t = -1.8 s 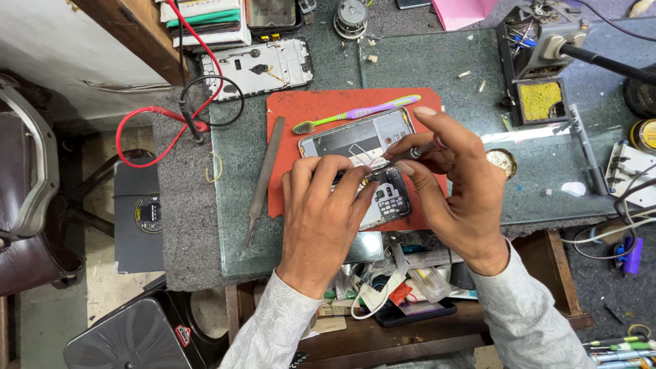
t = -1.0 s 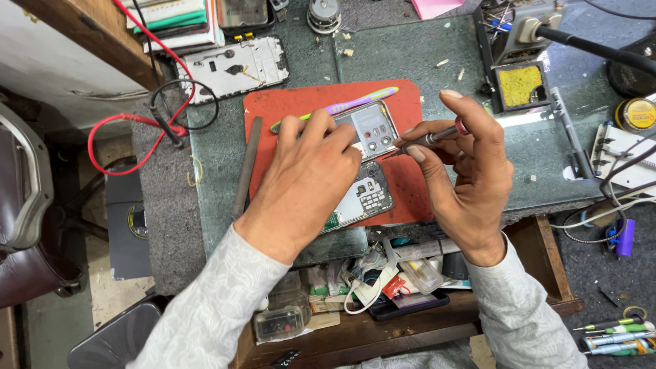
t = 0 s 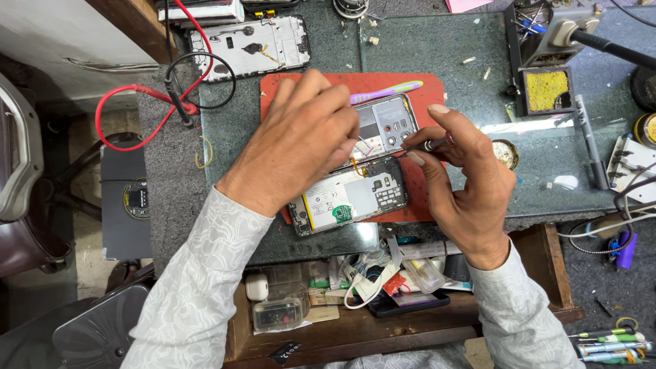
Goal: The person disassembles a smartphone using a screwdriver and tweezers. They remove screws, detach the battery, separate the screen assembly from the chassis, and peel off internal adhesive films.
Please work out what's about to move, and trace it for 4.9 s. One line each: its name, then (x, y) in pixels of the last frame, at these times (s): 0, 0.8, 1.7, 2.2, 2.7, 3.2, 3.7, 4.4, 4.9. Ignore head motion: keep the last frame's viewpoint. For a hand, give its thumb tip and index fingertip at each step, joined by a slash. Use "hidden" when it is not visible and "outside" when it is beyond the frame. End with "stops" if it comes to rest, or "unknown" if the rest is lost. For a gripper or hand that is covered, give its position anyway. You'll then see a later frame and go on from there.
precision screwdriver with red cap: (428, 146) (414, 147) (410, 143) (444, 133) (441, 171) (420, 181) (420, 184) (420, 176) (425, 185)
left hand: (353, 143)/(345, 134) (372, 166)/(370, 150) (384, 160)/(384, 151) (400, 163)/(393, 148) (344, 134)/(348, 113) (360, 158)/(355, 147) (385, 200)/(382, 184) (390, 207)/(384, 191) (387, 205)/(383, 191)
right hand: (422, 151)/(442, 106) (425, 140)/(415, 109) (409, 158)/(423, 96) (430, 139)/(476, 93) (431, 176)/(460, 132) (408, 189)/(428, 151) (430, 178)/(416, 149) (435, 183)/(428, 154) (431, 177)/(415, 151)

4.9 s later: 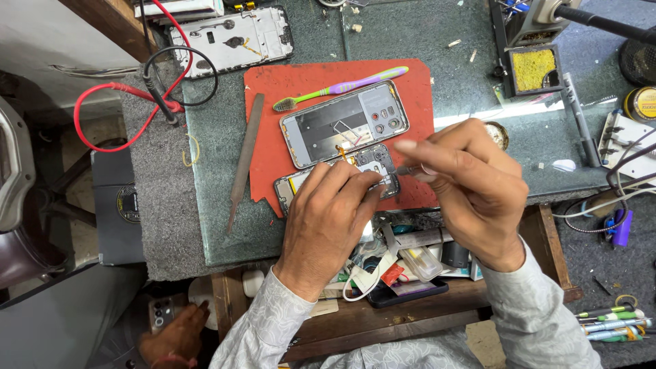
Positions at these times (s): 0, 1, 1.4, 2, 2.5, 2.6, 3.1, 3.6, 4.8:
precision screwdriver with red cap: (414, 170) (440, 150) (442, 183) (432, 183) (421, 189) (417, 191) (414, 190) (418, 201) (449, 174)
opened smartphone body with battery: (337, 181) (337, 181) (347, 184) (347, 184) (352, 181) (352, 179) (336, 187) (337, 187) (351, 183)
left hand: (379, 194)/(374, 181) (385, 177)/(383, 163) (329, 137)/(332, 115) (338, 168)/(333, 156) (349, 186)/(345, 173) (353, 190)/(350, 177) (394, 209)/(399, 181) (393, 204)/(398, 180) (353, 153)/(349, 140)
right hand: (420, 162)/(402, 136) (434, 160)/(468, 113) (433, 184)/(462, 147) (425, 185)/(447, 154) (404, 191)/(429, 164) (404, 196)/(422, 172) (432, 194)/(417, 165) (422, 199)/(419, 177) (434, 178)/(481, 143)

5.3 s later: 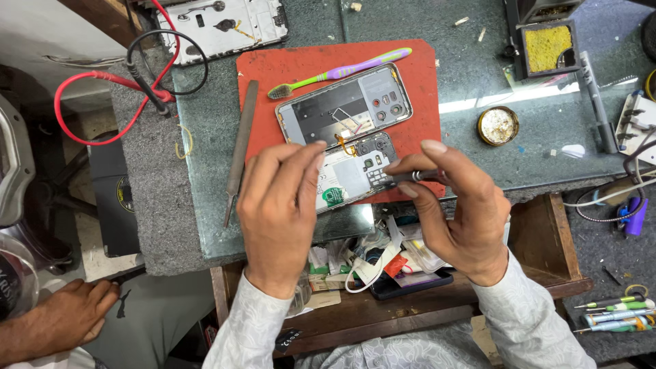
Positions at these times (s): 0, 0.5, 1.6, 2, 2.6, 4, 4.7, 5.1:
precision screwdriver with red cap: (416, 176) (406, 182) (389, 178) (383, 176) (398, 174) (383, 182) (401, 172) (420, 167)
left hand: (320, 160)/(317, 145) (333, 170)/(328, 154) (364, 195)/(365, 179) (362, 195)/(371, 174) (357, 185)/(363, 169) (361, 188)/(368, 172) (359, 186)/(366, 170) (373, 203)/(369, 173)
right hand: (409, 182)/(431, 147) (401, 185)/(416, 152) (402, 194)/(368, 174) (391, 189)/(387, 141) (397, 181)/(397, 138) (403, 192)/(394, 158) (404, 183)/(404, 136) (414, 175)/(437, 130)

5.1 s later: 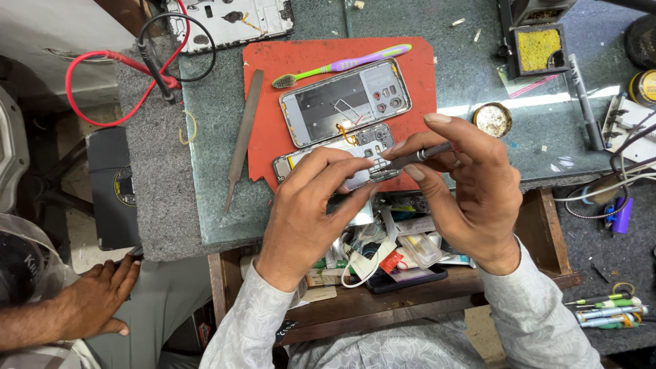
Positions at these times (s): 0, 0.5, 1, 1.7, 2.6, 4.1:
precision screwdriver with red cap: (418, 156) (462, 161) (425, 190) (413, 195) (399, 207) hidden
left hand: (372, 193)/(368, 164) (324, 127)/(328, 111) (336, 190)/(351, 167) (343, 183)/(352, 164) (347, 186)/(356, 166) (355, 185)/(358, 170)
right hand: (412, 165)/(436, 119) (444, 159)/(486, 149) (426, 195)/(433, 185) (419, 199)/(420, 186) (400, 217)/(410, 206) (413, 176)/(393, 152)

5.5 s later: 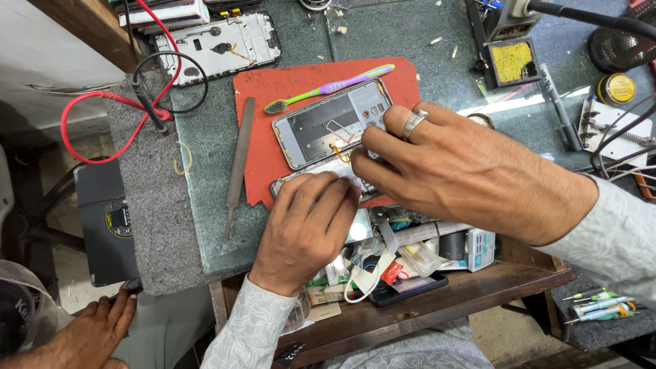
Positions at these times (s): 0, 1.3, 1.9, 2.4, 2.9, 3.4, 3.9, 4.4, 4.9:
precision screwdriver with red cap: hidden hidden (429, 138) (434, 155) (379, 163) (372, 151) (399, 126) (501, 143) (442, 171)
black and silver motherboard cover: (365, 182) (371, 175) (306, 79) (288, 74) stops
left hand: (346, 204)/(348, 186) (349, 205)/(354, 187) (281, 72)/(281, 70) (281, 96)/(274, 74) (301, 168)/(299, 146) (309, 169)/(307, 150) (307, 170)/(304, 149) (339, 189)/(322, 156) (317, 216)/(277, 170)
right hand: (387, 197)/(369, 157) (415, 135)/(363, 92) (433, 145)/(425, 126) (418, 160)/(411, 147) (369, 173)/(363, 150) (368, 168)/(366, 151) (372, 155)/(368, 106) (516, 125)/(484, 98) (441, 169)/(437, 148)

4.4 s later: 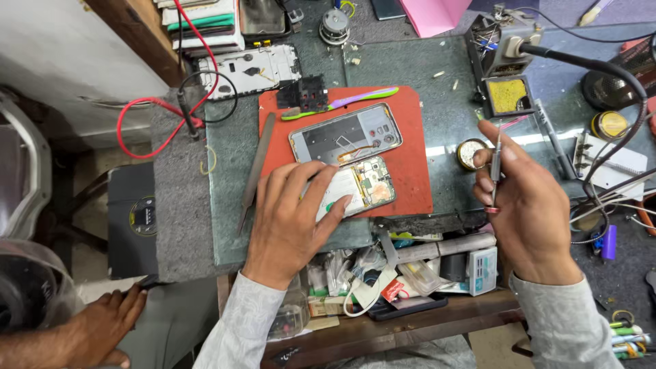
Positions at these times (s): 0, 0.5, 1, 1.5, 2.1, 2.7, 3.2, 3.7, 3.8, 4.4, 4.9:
precision screwdriver with red cap: (496, 167) (440, 188) (434, 164) (440, 148) stops
opened smartphone body with battery: (342, 192) (339, 191) (340, 210) (363, 205) (353, 167) (358, 170) (339, 164) (341, 167) (341, 166) (342, 178) (327, 188)
left hand: (344, 201)/(331, 168) (323, 225)/(290, 178) (341, 254)/(304, 185) (364, 227)/(355, 197) (315, 169)/(373, 167) (319, 172)/(378, 172) (307, 179)/(350, 158) (313, 182)/(351, 160) (315, 182)/(352, 159) (317, 191)/(360, 167) (285, 191)/(341, 154)
right hand: (510, 152)/(483, 127) (440, 188)/(436, 168) (436, 166)/(435, 150) (393, 214)/(403, 178) (377, 171)/(385, 137) (381, 178)/(388, 146) (365, 187)/(376, 165) (367, 185)/(376, 170) (367, 186)/(375, 169) (370, 193)/(381, 187) (367, 209)/(381, 189)

